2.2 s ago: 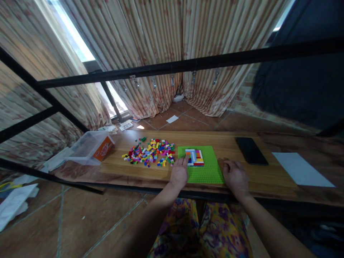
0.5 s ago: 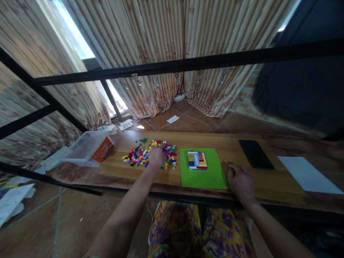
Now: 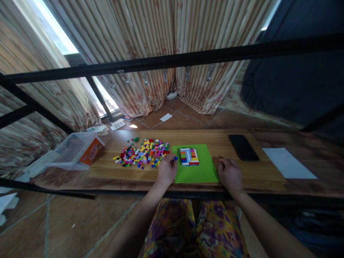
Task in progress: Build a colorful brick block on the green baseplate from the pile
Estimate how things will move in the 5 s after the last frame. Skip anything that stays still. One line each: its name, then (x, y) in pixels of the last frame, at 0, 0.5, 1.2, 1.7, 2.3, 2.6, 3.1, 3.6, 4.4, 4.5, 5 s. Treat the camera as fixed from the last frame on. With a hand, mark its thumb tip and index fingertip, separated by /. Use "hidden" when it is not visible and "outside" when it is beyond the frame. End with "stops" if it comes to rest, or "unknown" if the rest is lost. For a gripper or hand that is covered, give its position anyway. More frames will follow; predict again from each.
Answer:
dark blue brick: (176, 158) (184, 159) (184, 160) hidden hidden hidden (186, 159) stops
left hand: (175, 160)/(177, 155) (187, 161)/(182, 156) (184, 164)/(183, 154) (186, 167)/(187, 156) (193, 171)/(186, 157) (196, 172)/(188, 156) (158, 165)/(156, 157) (148, 170)/(151, 164) (135, 154)/(136, 153) (136, 153)/(137, 153) (141, 150)/(141, 149)

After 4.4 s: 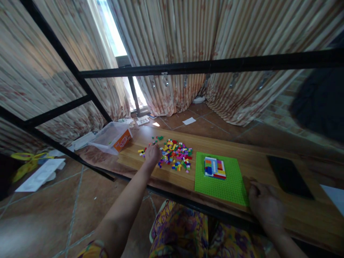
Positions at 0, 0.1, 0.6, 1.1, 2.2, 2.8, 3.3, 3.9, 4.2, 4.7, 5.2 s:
dark blue brick: (208, 170) (208, 170) (208, 170) (208, 170) (208, 170) (208, 170) (208, 170) (211, 168) (214, 166) (216, 162) (214, 159)
small white brick: hidden hidden (164, 145) (204, 166) (205, 165) (207, 165) (208, 166) hidden hidden hidden hidden
left hand: (158, 150)/(159, 150) (159, 150)/(159, 150) (165, 148)/(165, 147) (202, 170)/(206, 168) (205, 167)/(207, 165) (207, 166)/(209, 168) (210, 167)/(208, 170) (215, 175)/(211, 169) (212, 171)/(213, 167) (211, 165)/(219, 166) (179, 169)/(184, 164)
right hand: (253, 187)/(251, 183) (253, 186)/(251, 183) (254, 185)/(250, 182) (254, 185)/(250, 182) (254, 185)/(249, 182) (253, 185)/(248, 181) (253, 185)/(248, 181) (254, 185)/(249, 181) (254, 188)/(249, 185) (238, 205)/(234, 197) (229, 198)/(224, 189)

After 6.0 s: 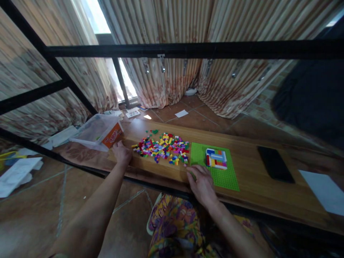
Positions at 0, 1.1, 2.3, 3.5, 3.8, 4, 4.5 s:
small purple brick: hidden (181, 152) (188, 163) (213, 155) (208, 152) (208, 153) hidden
left hand: (125, 148)/(122, 142) (128, 147)/(129, 143) stops
right hand: (190, 173)/(186, 170) (180, 153)/(180, 153) (191, 162)/(189, 163) (215, 157)/(213, 154) (209, 154)/(206, 153) (209, 155)/(206, 155) (210, 158)/(209, 154)

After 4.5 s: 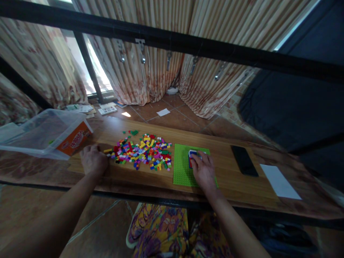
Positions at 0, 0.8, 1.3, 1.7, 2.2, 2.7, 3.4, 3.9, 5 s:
light blue brick: hidden hidden hidden hidden hidden hidden (188, 174) (208, 168) (208, 161)
right hand: (193, 160)/(192, 156) (195, 163)/(193, 156) (174, 187)/(169, 180) (170, 184)/(165, 179) (157, 173)/(153, 169) (138, 152)/(138, 153) (188, 176)/(185, 172) (209, 169)/(208, 167) (210, 160)/(211, 158)

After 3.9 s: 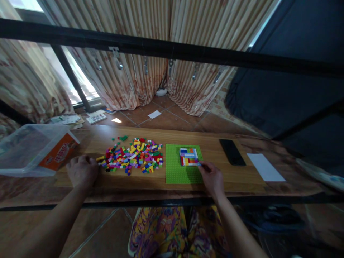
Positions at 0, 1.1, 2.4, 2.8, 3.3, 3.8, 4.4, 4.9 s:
right hand: (200, 166)/(199, 164) (200, 156)/(201, 154) (210, 159)/(209, 161) (170, 182)/(167, 181) (164, 176)/(161, 176) (146, 158)/(142, 157) (142, 155)/(139, 153) (174, 162)/(172, 159)

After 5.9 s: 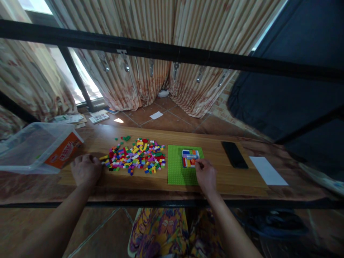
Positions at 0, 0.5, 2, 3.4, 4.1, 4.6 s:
right hand: (197, 161)/(195, 162) (194, 163)/(193, 160) (197, 160)/(196, 160) (196, 157)/(194, 160) (197, 154)/(197, 157) (202, 156)/(200, 156)

